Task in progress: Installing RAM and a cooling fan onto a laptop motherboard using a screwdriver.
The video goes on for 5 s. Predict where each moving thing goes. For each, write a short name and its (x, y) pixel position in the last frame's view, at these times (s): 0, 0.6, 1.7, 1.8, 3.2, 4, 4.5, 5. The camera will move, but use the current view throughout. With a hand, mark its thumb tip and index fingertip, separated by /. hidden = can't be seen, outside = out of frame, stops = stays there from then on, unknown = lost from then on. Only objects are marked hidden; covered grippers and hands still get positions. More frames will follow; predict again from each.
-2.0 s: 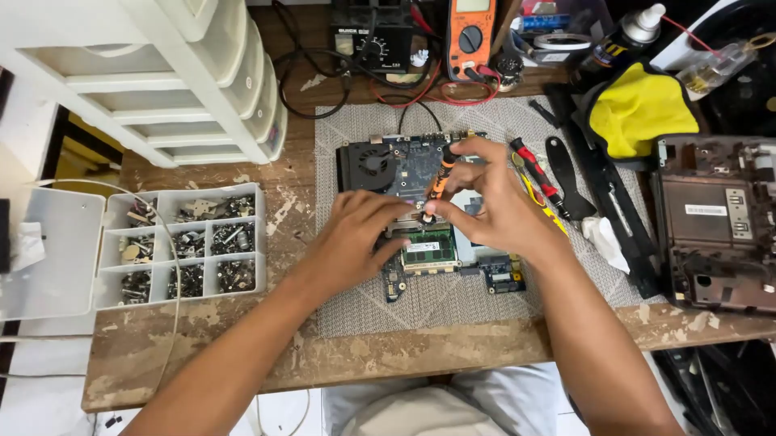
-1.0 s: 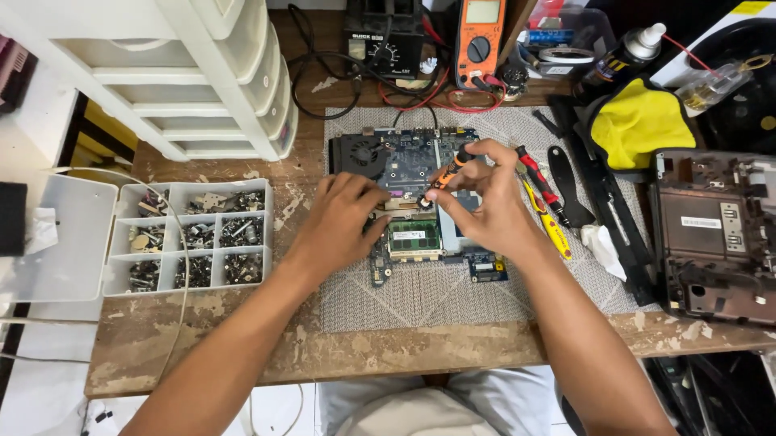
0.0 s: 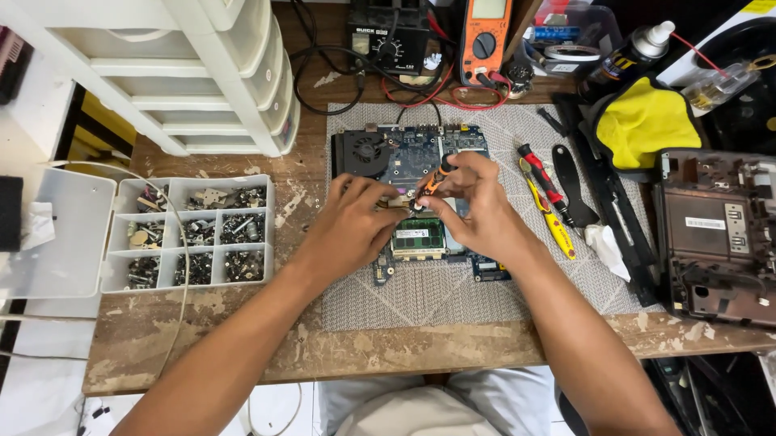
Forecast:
orange and black screwdriver: (433, 182) (429, 185) (424, 191) (424, 191) (421, 192) (422, 192) (421, 189) (434, 183)
right hand: (430, 200)/(452, 161) (425, 202)/(446, 164) (426, 207)/(432, 169) (429, 209)/(435, 173) (423, 214)/(435, 177) (420, 210)/(433, 175) (406, 208)/(431, 168) (426, 199)/(450, 156)

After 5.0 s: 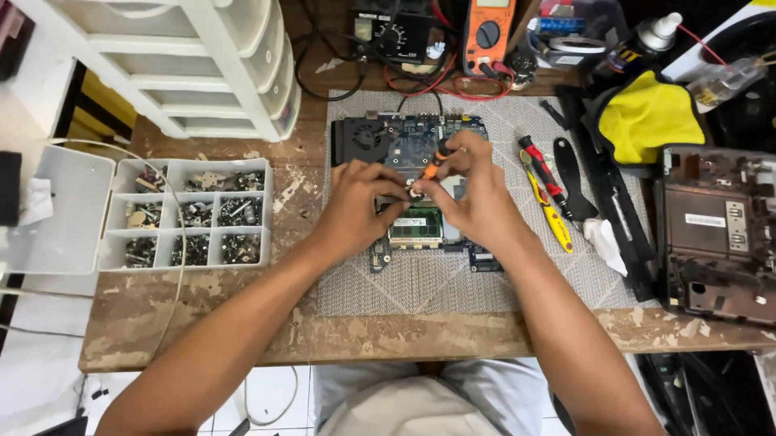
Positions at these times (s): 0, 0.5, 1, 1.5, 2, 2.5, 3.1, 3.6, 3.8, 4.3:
orange and black screwdriver: (432, 170) (433, 168) (431, 176) (427, 178) (427, 172) (423, 177) (489, 163) (454, 189) (455, 192) (463, 190)
left hand: (401, 209)/(405, 205) (402, 207)/(407, 203) (401, 209)/(406, 204) (400, 209)/(405, 205) (400, 210)/(405, 205) (398, 208)/(406, 205) (394, 221)/(399, 206) (382, 228)/(404, 206) (386, 227)/(408, 206) (378, 227)/(404, 207)
right hand: (424, 186)/(448, 142) (412, 180)/(452, 145) (421, 191)/(450, 154) (417, 193)/(444, 166) (412, 196)/(444, 154) (412, 200)/(436, 158) (476, 176)/(466, 124) (444, 222)/(434, 186) (439, 221)/(431, 184) (451, 225)/(437, 184)

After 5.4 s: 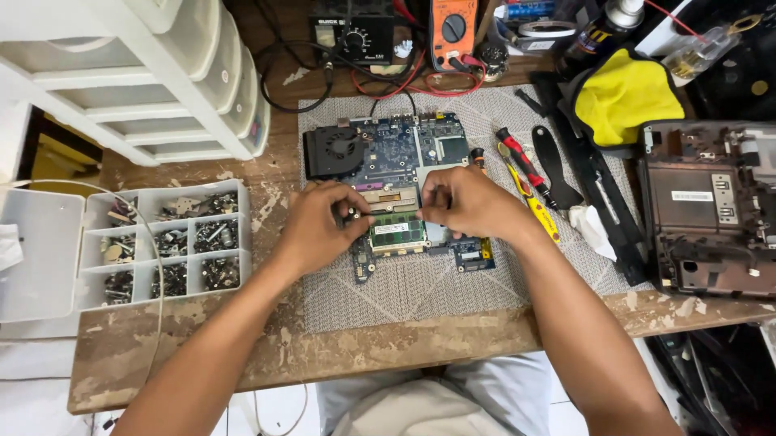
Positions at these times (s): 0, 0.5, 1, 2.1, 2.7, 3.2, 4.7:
green RAM stick with white label: (396, 231) (396, 231) (396, 231) (396, 231) (396, 231) (396, 231) (393, 199)
plain green RAM stick: (395, 218) (395, 219) (395, 218) (395, 216) (396, 213) (396, 196) (394, 209)
left hand: (367, 226)/(368, 217) (364, 228)/(371, 221) (363, 227)/(368, 218) (361, 231)/(370, 224) (364, 229)/(370, 226) (371, 221)/(371, 219) (368, 193)/(368, 199)
right hand: (424, 219)/(427, 213) (425, 221)/(424, 217) (426, 220)/(421, 214) (422, 222)/(422, 216) (420, 209)/(416, 210) (426, 184)/(420, 191) (421, 187)/(420, 190)

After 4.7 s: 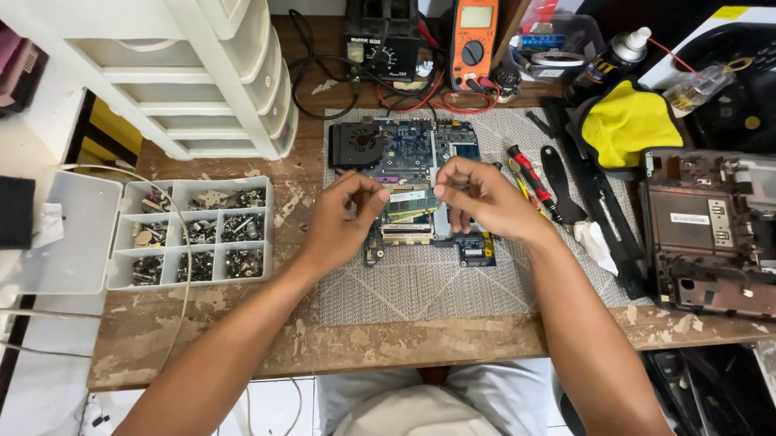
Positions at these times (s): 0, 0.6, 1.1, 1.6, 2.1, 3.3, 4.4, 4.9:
green RAM stick with white label: (411, 202) (406, 212) (411, 212) (411, 210) (414, 210) (400, 207) (398, 211) (399, 205)
yellow tweezers: (526, 193) (526, 193) (526, 193) (526, 193) (526, 193) (546, 231) (457, 191) (450, 201)
left hand: (389, 195)/(388, 201) (388, 200)/(392, 199) (400, 215)/(401, 188) (392, 219)/(397, 190) (394, 206)/(397, 199) (394, 217)/(392, 189) (405, 231)/(403, 187) (401, 215)/(399, 176)
right hand: (439, 192)/(438, 195) (421, 221)/(410, 213) (419, 224)/(418, 220) (417, 218)/(418, 214) (411, 232)/(409, 205) (521, 188)/(526, 181) (432, 195)/(448, 203) (427, 208)/(443, 213)

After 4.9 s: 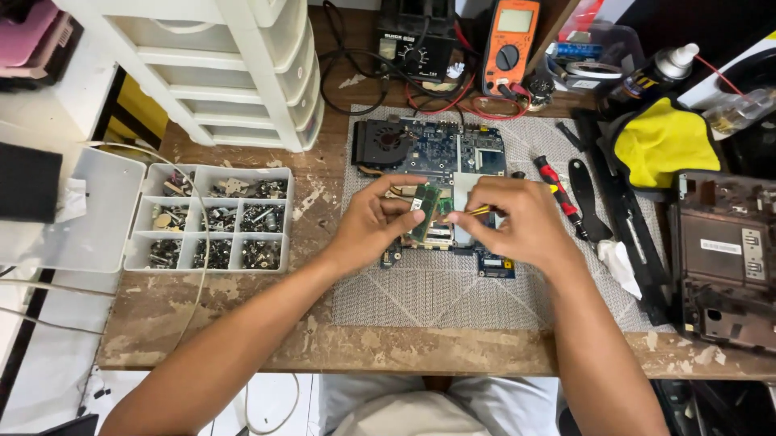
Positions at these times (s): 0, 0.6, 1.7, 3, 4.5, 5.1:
green RAM stick with white label: (423, 210) (416, 211) (426, 217) (401, 194) (430, 225) (429, 228)
yellow tweezers: (480, 211) (470, 218) hidden hidden (559, 221) (559, 221)
left hand: (425, 220)/(426, 180) (426, 220)/(417, 184) (431, 222)/(410, 196) (404, 197)/(380, 180) (418, 243)/(428, 211) (410, 244)/(423, 215)
right hand: (453, 216)/(469, 222) (441, 224)/(455, 232) (450, 201)/(440, 197) (457, 199)/(444, 197) (452, 225)/(444, 221) (446, 226)/(443, 226)

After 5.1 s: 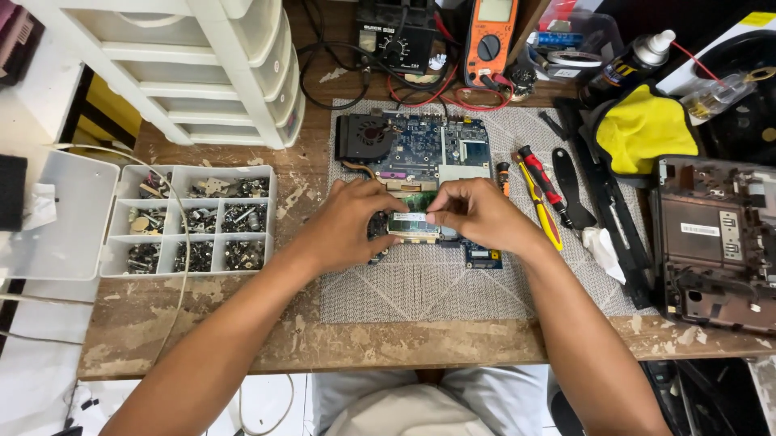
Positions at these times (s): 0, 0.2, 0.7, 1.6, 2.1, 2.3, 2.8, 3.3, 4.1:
left hand: (395, 239)/(407, 209) (396, 240)/(406, 211) (393, 239)/(405, 214) (394, 218)/(404, 211) (393, 204)/(402, 199) (391, 201)/(401, 197) (390, 202)/(397, 199) (401, 246)/(398, 208) (400, 248)/(399, 208)
right hand: (431, 219)/(428, 219) (431, 227)/(430, 216) (431, 239)/(433, 218) (433, 209)/(424, 212) (436, 199)/(426, 201) (434, 195)/(426, 198) (434, 199)/(424, 200) (435, 238)/(433, 210) (439, 201)/(426, 191)

